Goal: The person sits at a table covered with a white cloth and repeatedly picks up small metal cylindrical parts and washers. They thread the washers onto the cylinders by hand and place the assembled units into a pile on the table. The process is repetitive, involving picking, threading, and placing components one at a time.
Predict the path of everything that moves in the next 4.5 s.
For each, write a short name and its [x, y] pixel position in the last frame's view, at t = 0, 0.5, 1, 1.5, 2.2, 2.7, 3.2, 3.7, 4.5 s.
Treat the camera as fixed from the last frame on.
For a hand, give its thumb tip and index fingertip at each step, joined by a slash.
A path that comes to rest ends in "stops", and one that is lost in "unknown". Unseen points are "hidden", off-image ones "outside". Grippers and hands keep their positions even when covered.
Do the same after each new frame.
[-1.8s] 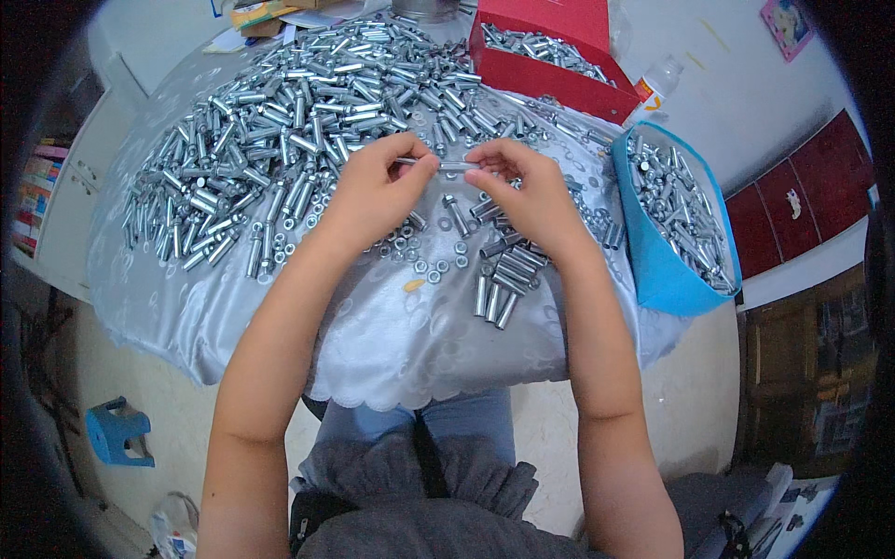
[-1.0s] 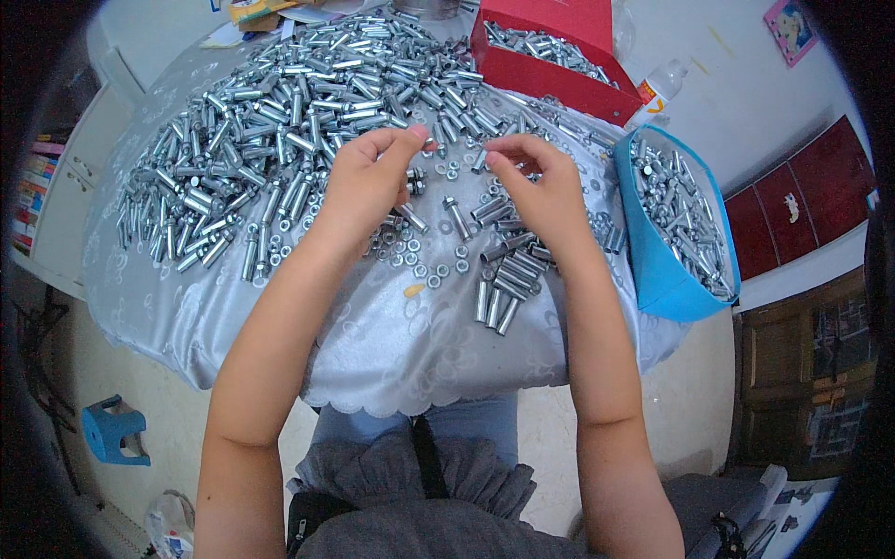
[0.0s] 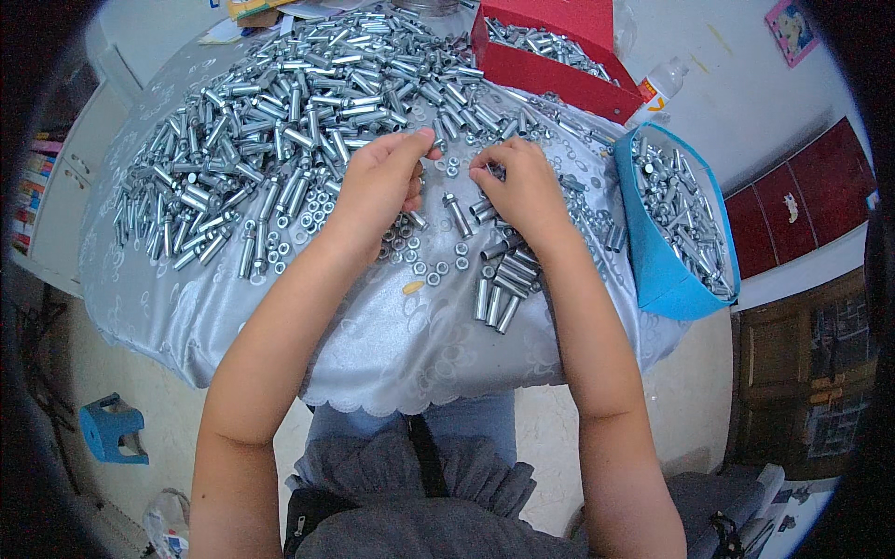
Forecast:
small flat washer: hidden hidden hidden [489, 168] [473, 151] [463, 157] [462, 159] hidden hidden
left hand: [427, 131]/[439, 158] [443, 140]/[446, 169] [444, 142]/[446, 171] [444, 142]/[446, 172] [447, 147]/[445, 174] [447, 150]/[452, 174] [451, 149]/[454, 174] [446, 139]/[459, 156] [446, 143]/[455, 162]
right hand: [478, 176]/[477, 162] [486, 177]/[485, 162] [487, 177]/[490, 166] [501, 177]/[498, 167] [476, 155]/[479, 153] [469, 162]/[472, 160] [471, 161]/[473, 157] [501, 142]/[503, 129] [488, 156]/[486, 139]

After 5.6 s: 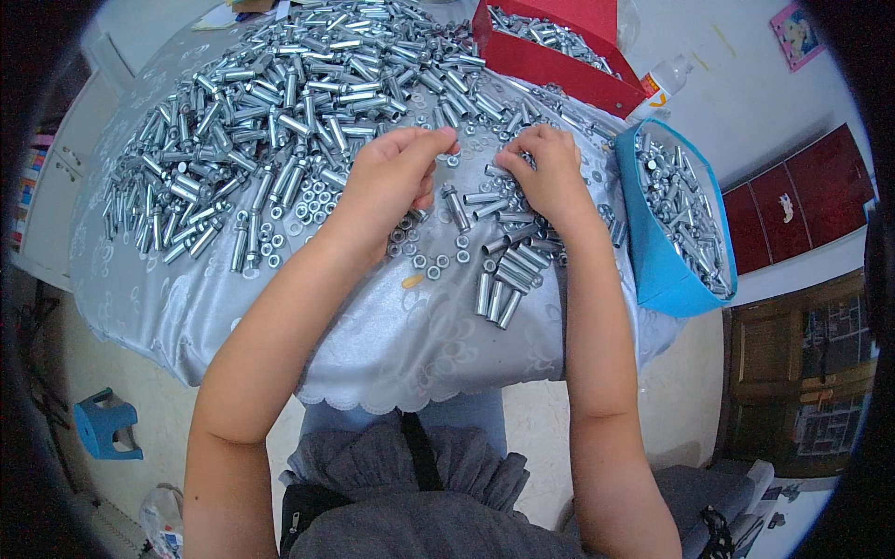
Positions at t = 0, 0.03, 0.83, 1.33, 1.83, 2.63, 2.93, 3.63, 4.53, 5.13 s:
steel anchor bolt with sleeve: hidden hidden [457, 162] [461, 169] hidden hidden hidden hidden [425, 148] [431, 156]
steel hex nut: hidden hidden hidden hidden hidden hidden hidden hidden [454, 160] [471, 136]
small spring washer: [499, 155] [502, 151] [472, 152] [477, 154] [482, 148] [483, 142] [479, 145] [505, 128] hidden hidden
left hand: [450, 135]/[458, 154] [449, 135]/[458, 155] [460, 144]/[460, 163] [470, 148]/[469, 177] [460, 137]/[475, 155] [440, 127]/[455, 136] [442, 132]/[459, 141] [442, 135]/[460, 142] [430, 129]/[443, 146] [449, 141]/[455, 157]
right hand: [506, 159]/[513, 153] [507, 156]/[513, 149] [477, 154]/[475, 150] [483, 158]/[481, 146] [491, 151]/[491, 146] [487, 142]/[498, 150] [483, 144]/[485, 148] [518, 127]/[503, 126] [464, 171]/[459, 158] [473, 145]/[475, 134]

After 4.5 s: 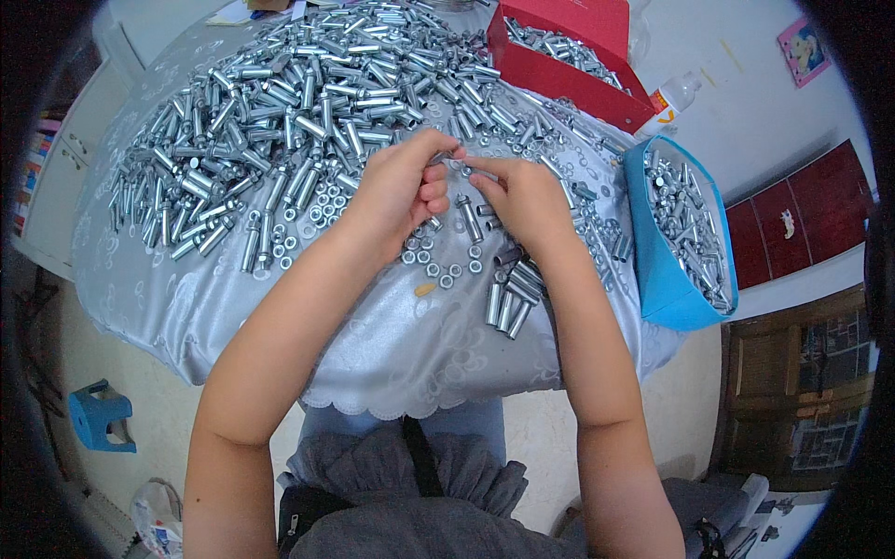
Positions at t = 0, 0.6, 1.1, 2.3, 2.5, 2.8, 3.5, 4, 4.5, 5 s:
steel anchor bolt with sleeve: [442, 158] [448, 166] [453, 172] [471, 181] [461, 173] [462, 174] [464, 176] [466, 181] [463, 184] [464, 190]
steel hex nut: [467, 170] [487, 147] [480, 153] [489, 180] [478, 167] [478, 169] [477, 174] [479, 181] [478, 180] [480, 189]
left hand: [448, 139]/[460, 156] [466, 152]/[471, 168] [468, 156]/[465, 174] [476, 152]/[472, 187] [468, 139]/[471, 172] [471, 142]/[472, 172] [474, 145]/[470, 175] [474, 151]/[470, 180] [472, 149]/[471, 184] [472, 154]/[479, 183]
right hand: [477, 182]/[472, 168] [488, 157]/[490, 146] [485, 165]/[487, 154] [495, 173]/[497, 169] [493, 186]/[494, 154] [491, 194]/[490, 160] [485, 199]/[488, 162] [481, 199]/[489, 167] [480, 193]/[487, 181] [467, 202]/[487, 196]

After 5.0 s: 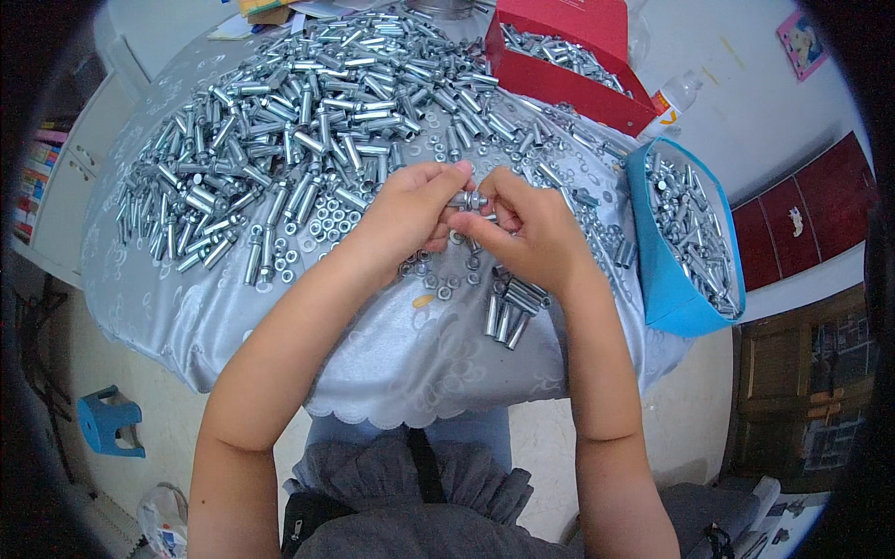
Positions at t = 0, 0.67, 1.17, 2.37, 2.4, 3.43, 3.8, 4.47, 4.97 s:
steel sleeve tube: hidden hidden hidden hidden hidden hidden [544, 170] [520, 138] [507, 136]
left hand: [467, 164]/[476, 193] [462, 156]/[461, 170] [496, 221]/[477, 211] [299, 105]/[268, 87] [298, 104]/[267, 85] [354, 177]/[346, 171] [346, 173]/[341, 154] [454, 169]/[460, 159] [452, 163]/[459, 151]
right hand: [462, 214]/[483, 206] [471, 174]/[482, 230] [549, 134]/[545, 171] [555, 138]/[553, 169] [554, 138]/[552, 169] [579, 158]/[586, 169] [547, 183]/[558, 179] [533, 145]/[511, 149] [509, 150]/[490, 150]

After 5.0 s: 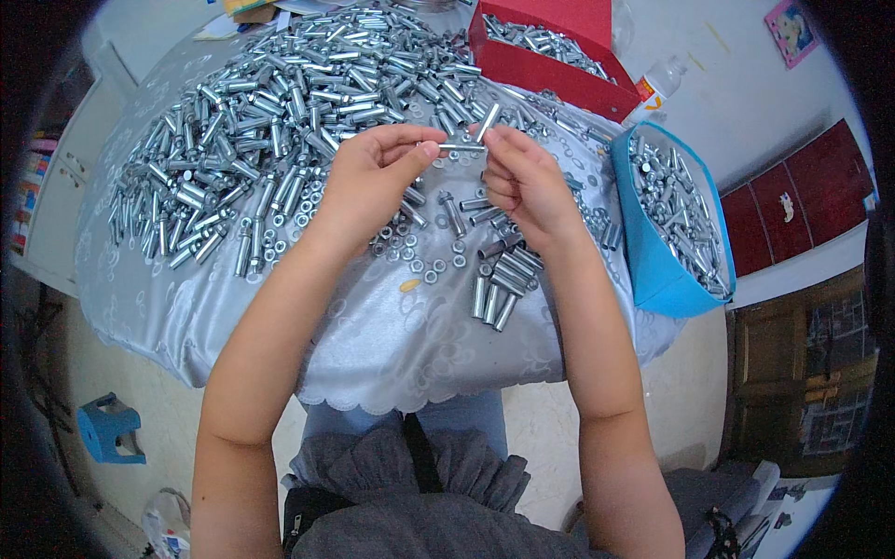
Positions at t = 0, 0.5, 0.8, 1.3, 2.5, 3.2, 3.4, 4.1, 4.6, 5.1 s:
threaded steel bolt: [456, 147] [458, 145] [453, 135] [473, 162] hidden [441, 138] [453, 140] [462, 155] [473, 169] [472, 168]
steel sleeve tube: [488, 122] [498, 118] [499, 122] [472, 159] hidden [438, 138] [450, 140] [460, 155] [471, 169] [469, 169]
small flat washer: hidden hidden hidden hidden [467, 159] [478, 141] [481, 143] [483, 152] [485, 169] [483, 170]
left hand: [434, 149]/[441, 138] [436, 145]/[442, 139] [431, 137]/[438, 130] [461, 160]/[464, 157] [426, 116]/[432, 125] [429, 127]/[434, 136] [438, 129]/[441, 141] [449, 143]/[456, 156] [456, 153]/[464, 173] [459, 156]/[460, 162]
right hand: [490, 135]/[471, 136] [495, 132]/[481, 131] [495, 134]/[479, 131] [454, 171]/[458, 156] [471, 166]/[474, 159] [482, 146]/[481, 150] [486, 147]/[480, 153] [495, 142]/[484, 147] [526, 116]/[481, 135] [544, 109]/[474, 121]

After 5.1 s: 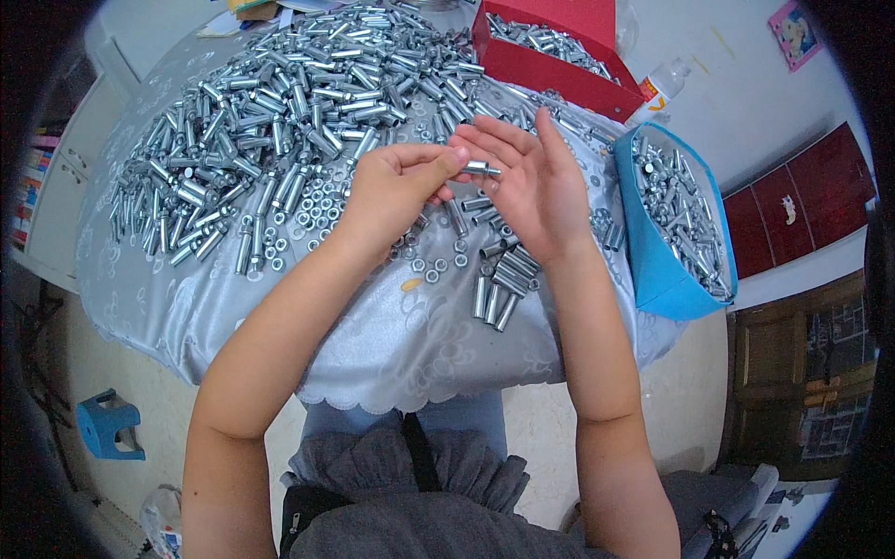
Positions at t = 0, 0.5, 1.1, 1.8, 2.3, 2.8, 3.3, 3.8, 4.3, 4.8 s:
threaded steel bolt: [475, 168] [421, 123] [441, 136] [461, 148] [460, 147] [449, 148] [437, 150] [425, 151] [415, 146] [428, 159]
steel sleeve tube: [473, 168] [419, 125] [439, 136] [459, 148] [458, 147] [446, 149] [434, 151] [422, 153] [412, 148] [425, 161]
small spring washer: hidden hidden [436, 219] [481, 144] [477, 141] [474, 138] hidden hidden hidden hidden
left hand: [463, 155]/[464, 161] [410, 108]/[423, 123] [430, 118]/[444, 137] [447, 136]/[458, 153] [447, 128]/[449, 153] [451, 128]/[458, 160] [430, 110]/[444, 130] [441, 124]/[454, 147] [427, 127]/[438, 142] [438, 140]/[453, 157]
right hand: [548, 109]/[478, 120] [463, 211]/[462, 195] [446, 219]/[446, 213] [495, 141]/[483, 138] [486, 152]/[489, 138] [486, 155]/[485, 136] [489, 164]/[488, 147] [490, 170]/[497, 167] [494, 174]/[496, 168] [504, 166]/[501, 147]

